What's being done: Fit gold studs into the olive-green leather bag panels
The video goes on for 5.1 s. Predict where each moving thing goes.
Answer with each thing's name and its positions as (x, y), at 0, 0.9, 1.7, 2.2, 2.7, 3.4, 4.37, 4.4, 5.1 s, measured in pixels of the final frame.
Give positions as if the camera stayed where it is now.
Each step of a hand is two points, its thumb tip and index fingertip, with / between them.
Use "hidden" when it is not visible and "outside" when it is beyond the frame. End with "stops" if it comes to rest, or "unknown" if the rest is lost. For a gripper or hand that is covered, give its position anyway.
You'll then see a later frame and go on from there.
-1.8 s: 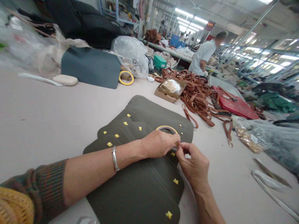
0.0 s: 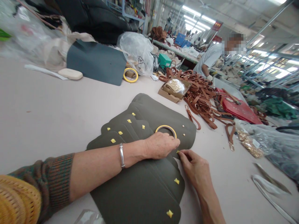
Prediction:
yellow tape roll: (166, 134) (171, 135) (172, 134) (166, 131) (164, 133) hidden (170, 133) (169, 130) (165, 130)
small yellow tape piece: hidden hidden (187, 143) (181, 143) (180, 143) (178, 154) stops
left hand: (174, 148)/(174, 147) (182, 150)/(187, 139) (180, 146)/(178, 147) (172, 144)/(172, 146) (171, 143)/(171, 146) unknown
right hand: (180, 152)/(178, 155) (184, 150)/(181, 145) (187, 142)/(187, 143) (182, 143)/(182, 145) (183, 144)/(182, 145) (185, 148)/(183, 142) (185, 142)/(184, 143) (185, 142)/(184, 143) (184, 144)/(186, 144)

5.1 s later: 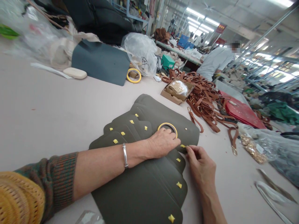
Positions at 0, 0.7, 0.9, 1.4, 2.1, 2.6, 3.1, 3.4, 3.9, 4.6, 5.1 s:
yellow tape roll: (167, 131) (169, 131) (171, 133) (174, 135) (170, 132) stops
small yellow tape piece: hidden hidden hidden hidden (189, 144) (183, 142) (182, 143) (181, 142) (178, 154) stops
left hand: (173, 144)/(173, 144) (178, 143)/(178, 143) (179, 146)/(181, 143) (181, 148)/(187, 141) (177, 144)/(176, 145) (175, 147)/(175, 149) (174, 146)/(175, 148) (173, 147)/(173, 148) (179, 146)/(188, 140) (180, 145)/(178, 145) (176, 146)/(175, 147)
right hand: (187, 147)/(188, 146) (179, 155)/(178, 161) (186, 150)/(182, 150) (184, 148)/(182, 147) (188, 143)/(188, 144) (184, 142)/(183, 143) (185, 144)/(184, 144) (184, 143)/(181, 143) (185, 147)/(183, 144) (184, 149)/(183, 148) (194, 149)/(194, 150)

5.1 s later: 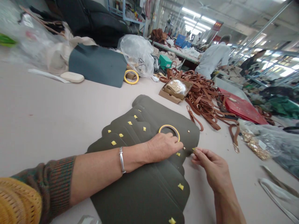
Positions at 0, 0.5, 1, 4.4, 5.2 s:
small yellow tape piece: (194, 149) (183, 149) (183, 149) hidden hidden
right hand: (194, 149)/(194, 149) (185, 149)/(183, 150) (185, 151)/(185, 152) (190, 144)/(187, 145) (181, 152)/(180, 154)

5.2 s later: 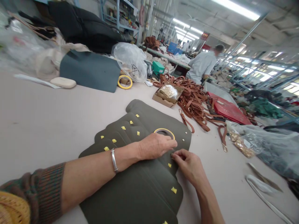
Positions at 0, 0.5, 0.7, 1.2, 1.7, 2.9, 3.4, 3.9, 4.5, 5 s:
yellow tape roll: (164, 136) (165, 138) (165, 137) (163, 137) (164, 142) (163, 137) (166, 140) (168, 142) (168, 142) (165, 141)
small yellow tape piece: hidden hidden hidden (184, 152) (180, 157) hidden hidden (177, 165) (177, 165) hidden
left hand: (171, 149)/(172, 148) (174, 151)/(180, 143) (173, 150)/(173, 147) (169, 150)/(169, 151) (170, 157)/(169, 157) (167, 149)/(169, 149) (172, 153)/(176, 152) (173, 155)/(178, 154) (178, 155)/(184, 145) (175, 154)/(175, 151)
right hand: (174, 154)/(173, 157) (177, 151)/(174, 150) (178, 152)/(175, 152) (184, 151)/(184, 152) (181, 156)/(181, 160) (177, 157)/(178, 158) unknown

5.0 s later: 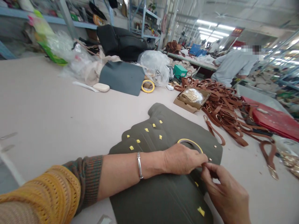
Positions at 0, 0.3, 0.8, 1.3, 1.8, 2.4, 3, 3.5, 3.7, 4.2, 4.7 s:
yellow tape roll: (190, 149) (187, 148) (189, 146) (185, 146) (185, 146) (185, 146) (187, 145) (193, 150) stops
small yellow tape piece: hidden hidden (216, 159) (209, 160) (209, 160) (208, 158) (205, 166) (202, 174) stops
left hand: (203, 166)/(202, 162) (198, 162)/(198, 161) (201, 161)/(200, 162) (193, 161)/(193, 163) (193, 160)/(192, 163) (193, 159)/(192, 162) (193, 161)/(195, 161) (203, 165)/(217, 157) (202, 167)/(214, 157) (202, 165)/(211, 158) (205, 162)/(201, 162)
right hand: (206, 169)/(204, 167) (205, 168)/(204, 164) (216, 160)/(215, 162) (211, 159)/(210, 162) (212, 163)/(212, 164) (209, 158)/(208, 161) (201, 168)/(204, 177) (212, 170)/(208, 163) (208, 169)/(205, 163) (208, 168)/(204, 165) (210, 166)/(208, 165)

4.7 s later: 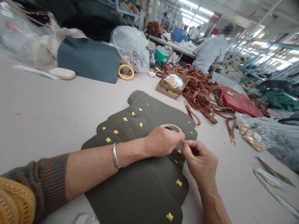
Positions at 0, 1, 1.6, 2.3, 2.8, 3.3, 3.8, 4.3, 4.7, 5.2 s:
small yellow tape piece: hidden (185, 150) (184, 151) (183, 156) (183, 159) stops
small yellow tape piece: hidden hidden hidden hidden hidden (183, 144) (192, 143) (189, 142) (190, 144) (188, 141)
left hand: (181, 142)/(179, 142) (172, 143)/(174, 145) (171, 141)/(173, 143) (179, 143)/(178, 143) (181, 147)/(193, 137) (181, 146)/(182, 142) (182, 145)/(180, 145) (173, 142)/(173, 144) stops
right hand: (186, 144)/(184, 144) (185, 149)/(186, 152) (186, 152)/(186, 154) (183, 151)/(184, 159) (188, 150)/(186, 144) (186, 148)/(183, 148) (191, 141)/(192, 143) (189, 142)/(189, 145) (191, 144)/(193, 145) (189, 141)/(188, 145)

